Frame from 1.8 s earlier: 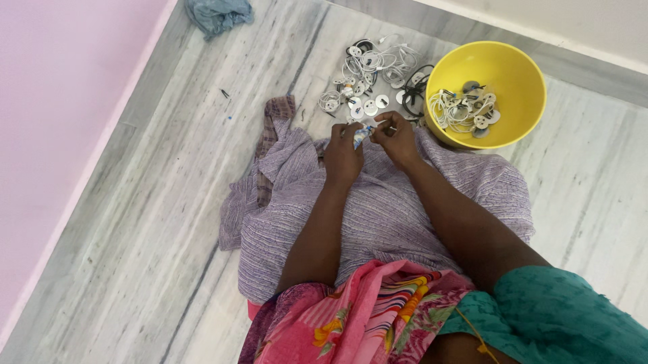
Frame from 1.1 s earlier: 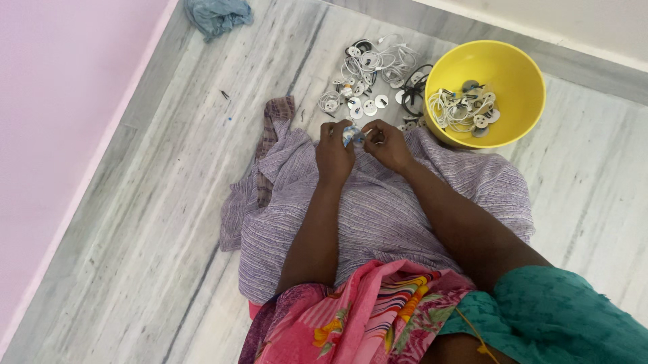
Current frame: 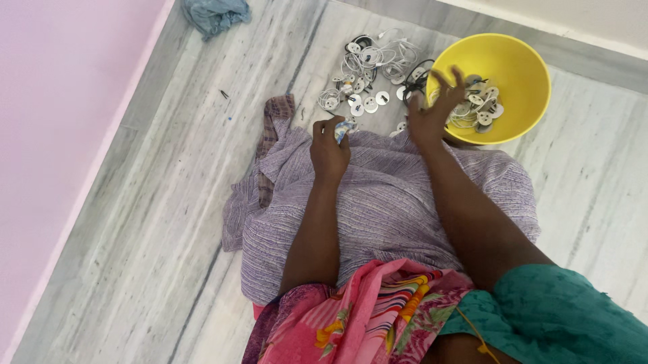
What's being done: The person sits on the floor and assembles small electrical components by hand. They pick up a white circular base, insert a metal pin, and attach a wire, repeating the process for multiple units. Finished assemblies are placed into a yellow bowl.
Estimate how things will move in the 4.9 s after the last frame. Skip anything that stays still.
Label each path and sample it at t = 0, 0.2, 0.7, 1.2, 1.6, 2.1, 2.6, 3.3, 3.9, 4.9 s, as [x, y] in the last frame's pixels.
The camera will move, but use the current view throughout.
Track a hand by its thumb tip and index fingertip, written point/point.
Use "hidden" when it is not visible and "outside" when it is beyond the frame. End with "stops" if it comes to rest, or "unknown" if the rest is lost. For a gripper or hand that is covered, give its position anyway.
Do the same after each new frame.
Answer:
small blue and white patterned rag: [344, 129] [343, 129] [343, 127] [341, 129] [340, 129] [339, 129] [341, 130] [361, 137] [355, 132] [360, 135]
round silver-white disc with short wires: hidden hidden hidden hidden [376, 140] [383, 123] [378, 116] [375, 117] [365, 124] [363, 124]
left hand: [346, 136]/[341, 118] [346, 135]/[341, 117] [347, 133]/[341, 115] [346, 134]/[340, 116] [345, 135]/[339, 117] [344, 136]/[338, 118] [346, 136]/[339, 119] [365, 141]/[361, 121] [358, 140]/[351, 121] [360, 143]/[362, 122]
right hand: [416, 98]/[431, 77] [365, 144]/[358, 123] [354, 146]/[349, 136] [373, 138]/[367, 133] [380, 143]/[375, 142] [385, 117]/[388, 116] [381, 112]/[384, 102] [379, 123]/[385, 118] [369, 130]/[373, 123] [367, 135]/[369, 126]

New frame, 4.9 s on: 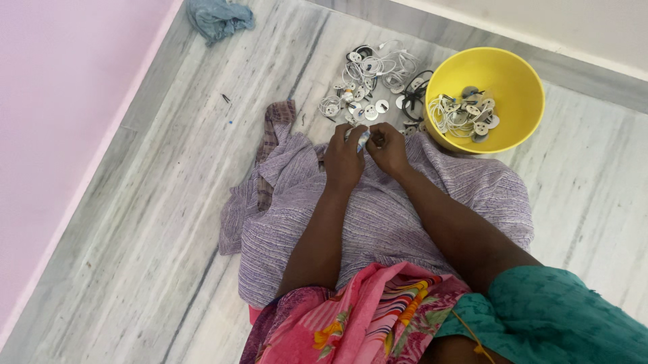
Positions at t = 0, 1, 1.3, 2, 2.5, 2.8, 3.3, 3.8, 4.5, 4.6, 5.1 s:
small blue and white patterned rag: [361, 140] [355, 136] [355, 136] [358, 136] [353, 136] [360, 137] [361, 137] [359, 138] [352, 138] [349, 137] [345, 138]
left hand: [361, 147]/[364, 126] [356, 145]/[355, 124] [356, 145]/[356, 124] [356, 143]/[356, 123] [353, 143]/[351, 122] [358, 149]/[356, 125] [361, 149]/[358, 127] [360, 147]/[358, 127] [354, 145]/[349, 125] [355, 144]/[348, 124] [347, 143]/[344, 126]

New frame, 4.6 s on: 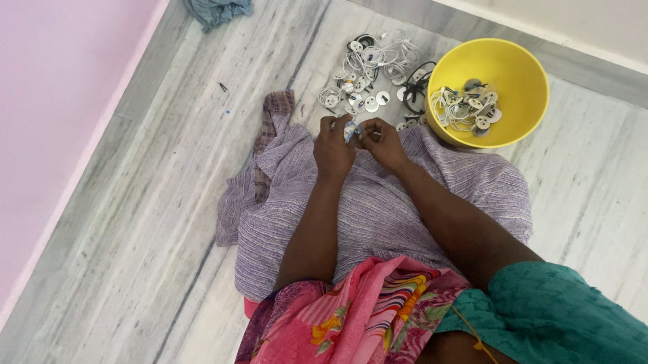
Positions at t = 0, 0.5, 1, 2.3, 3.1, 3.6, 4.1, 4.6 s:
left hand: [355, 137]/[348, 117] [347, 136]/[344, 119] [353, 129]/[347, 124] [355, 141]/[354, 134] [360, 135]/[357, 114] [359, 135]/[357, 117] [354, 136]/[354, 117] [361, 137]/[360, 117]
right hand: [360, 136]/[361, 127] [369, 128]/[371, 117] [363, 128]/[367, 123] [361, 141]/[361, 127] [364, 129]/[365, 124] stops

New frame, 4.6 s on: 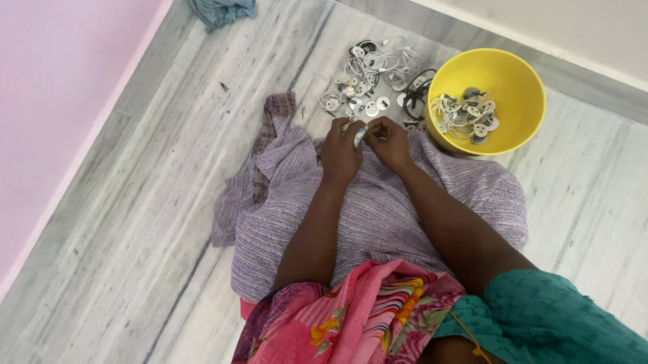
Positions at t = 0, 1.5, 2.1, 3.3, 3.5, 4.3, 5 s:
small blue and white patterned rag: [358, 136] [357, 137] [358, 138] [352, 136] [353, 137] [340, 132] [341, 132]
round silver-white disc with short wires: hidden hidden hidden [359, 133] [360, 132] [437, 86] hidden
left hand: [362, 144]/[362, 124] [362, 139]/[361, 124] [360, 144]/[361, 125] [354, 143]/[352, 124] [356, 144]/[354, 125] [345, 135]/[342, 118] [345, 137]/[342, 120]
right hand: [365, 135]/[368, 128] [364, 138]/[366, 132] [365, 138]/[368, 132] [365, 137]/[366, 132] [365, 137]/[366, 131] [441, 91]/[444, 88] [382, 113]/[383, 109]

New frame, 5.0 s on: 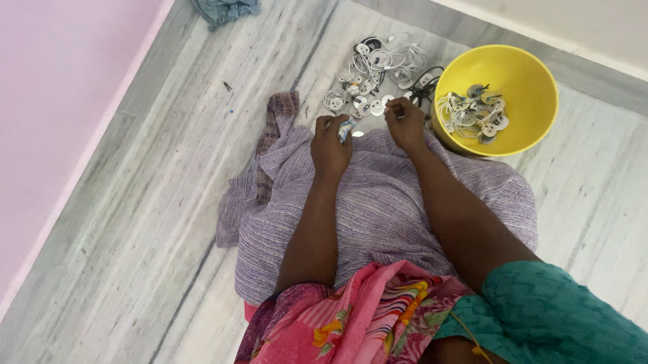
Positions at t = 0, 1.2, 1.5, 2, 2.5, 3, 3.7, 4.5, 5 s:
small blue and white patterned rag: [345, 129] [340, 136] [333, 135] [342, 142] [344, 143] [339, 140] [344, 133] [360, 138] [357, 138]
round silver-white disc with blue connector: [363, 109] [359, 106] [348, 117] [357, 123] [363, 128] [362, 130] [367, 125] [368, 131] [364, 130]
left hand: [349, 134]/[346, 117] [347, 138]/[343, 123] [348, 123]/[339, 120] [354, 135]/[348, 126] [353, 136]/[350, 128] [351, 135]/[348, 126] [352, 130]/[346, 114] [366, 139]/[364, 122] [364, 136]/[361, 122]
right hand: [387, 109]/[389, 105] [359, 107]/[361, 101] [354, 119]/[355, 111] [358, 126]/[372, 117] [359, 131]/[364, 115] [372, 128]/[371, 123] [371, 131]/[375, 127] [368, 133]/[373, 128] [368, 135]/[372, 129]

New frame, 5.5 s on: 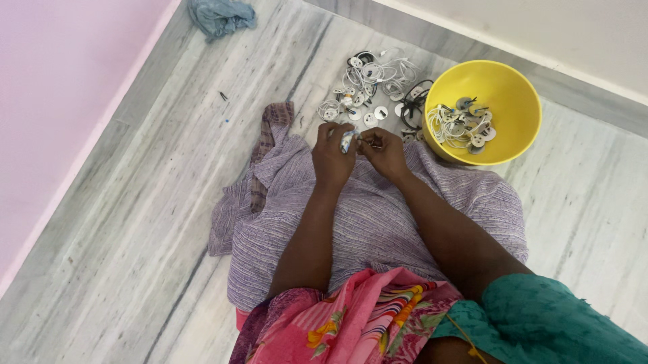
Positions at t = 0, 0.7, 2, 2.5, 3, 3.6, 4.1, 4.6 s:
right hand: [360, 144]/[361, 139] [362, 138]/[362, 135] [367, 128]/[367, 125] [362, 133]/[365, 130] [365, 130]/[368, 127] [366, 129]/[368, 127] [362, 132]/[365, 130] [359, 139]/[361, 134]

